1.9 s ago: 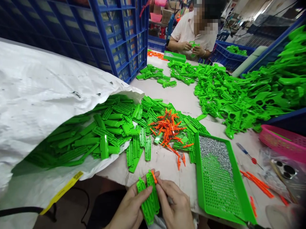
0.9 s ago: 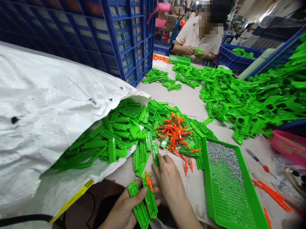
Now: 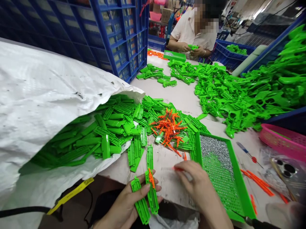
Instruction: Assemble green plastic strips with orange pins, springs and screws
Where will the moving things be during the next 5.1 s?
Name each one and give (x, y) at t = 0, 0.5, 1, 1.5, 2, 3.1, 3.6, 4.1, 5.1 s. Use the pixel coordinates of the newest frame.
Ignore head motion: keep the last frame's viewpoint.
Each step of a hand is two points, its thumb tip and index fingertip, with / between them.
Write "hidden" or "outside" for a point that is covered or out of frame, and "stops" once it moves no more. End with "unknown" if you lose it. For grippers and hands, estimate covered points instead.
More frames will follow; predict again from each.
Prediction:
green ribbed plastic strip: (152, 192) (153, 191) (158, 193) (141, 194) (137, 192) (155, 190) (171, 199) (208, 211) (205, 212)
green ribbed plastic strip: (140, 201) (142, 199) (147, 203) (129, 205) (125, 204) (147, 194) (160, 199) (201, 217) (198, 215)
orange pin with spring: (152, 179) (153, 178) (156, 180) (139, 181) (135, 179) (154, 173) (166, 176) (205, 185) (206, 189)
green smooth plastic cover strip: (137, 161) (137, 161) (137, 161) (137, 161) (145, 151) (155, 185) (172, 197) (209, 211) (205, 212)
left hand: (150, 185)/(152, 176) (152, 186)/(154, 177) (157, 189)/(159, 178) (137, 188)/(139, 178) (132, 187)/(135, 175) (158, 188)/(160, 174) (168, 188)/(170, 181) (207, 195)/(211, 195) (216, 208)/(213, 207)
right hand: (180, 168)/(176, 165) (174, 174)/(175, 173) (178, 180)/(177, 173) (150, 164)/(150, 159) (144, 152)/(144, 148) (161, 199)/(158, 184) unknown

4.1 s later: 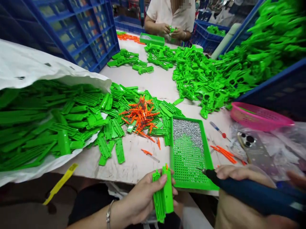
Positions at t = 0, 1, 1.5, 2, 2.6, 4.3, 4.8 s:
green ribbed plastic strip: (166, 191) (164, 192) (163, 200) (161, 190) (162, 189) (159, 191) (152, 201)
green ribbed plastic strip: (158, 197) (157, 196) (156, 202) (153, 196) (153, 196) (151, 203) (135, 209)
orange pin with spring: (167, 167) (169, 170) (170, 178) (166, 167) (165, 167) (160, 170) (159, 191)
green smooth plastic cover strip: (168, 190) (165, 190) (164, 199) (163, 189) (163, 189) (160, 191) (152, 201)
left hand: (167, 176)/(173, 175) (173, 186)/(174, 185) (177, 195)/(176, 195) (166, 178)/(170, 181) (165, 178)/(170, 181) (164, 181)/(167, 180) (156, 209)/(163, 190)

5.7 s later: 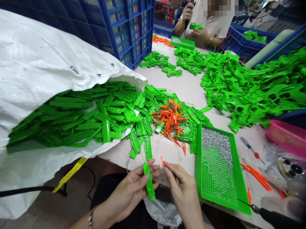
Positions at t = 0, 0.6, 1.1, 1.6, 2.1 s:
green ribbed plastic strip: (149, 181) (153, 180) (133, 178) (131, 177) (149, 178)
orange pin with spring: (163, 162) (153, 170) (135, 168) (137, 168) (151, 167)
green smooth plastic cover strip: (135, 150) (135, 150) (135, 150) (167, 170) (175, 166)
left hand: (150, 176)/(154, 163) (154, 178)/(156, 161) (132, 171)/(137, 158) (131, 171)/(137, 161) (148, 172)/(153, 164)
right hand: (168, 170)/(163, 164) (159, 182)/(153, 171) (149, 157)/(146, 155) (170, 160)/(170, 167) (174, 172)/(176, 161)

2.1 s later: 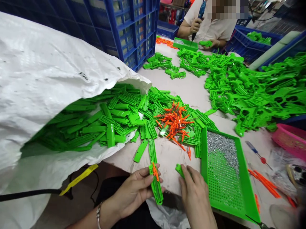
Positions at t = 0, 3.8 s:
green ribbed plastic strip: (156, 184) (211, 207)
orange pin with spring: (155, 172) (199, 182)
green smooth plastic cover strip: (181, 171) (202, 203)
left hand: (155, 178)/(159, 170) (221, 205)/(217, 192)
right hand: (181, 178)/(181, 166) outside

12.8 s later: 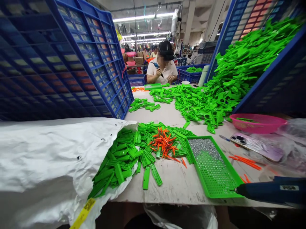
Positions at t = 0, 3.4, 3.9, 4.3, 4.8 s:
green ribbed plastic strip: (156, 176) (156, 176) (156, 176) (161, 178) (160, 191)

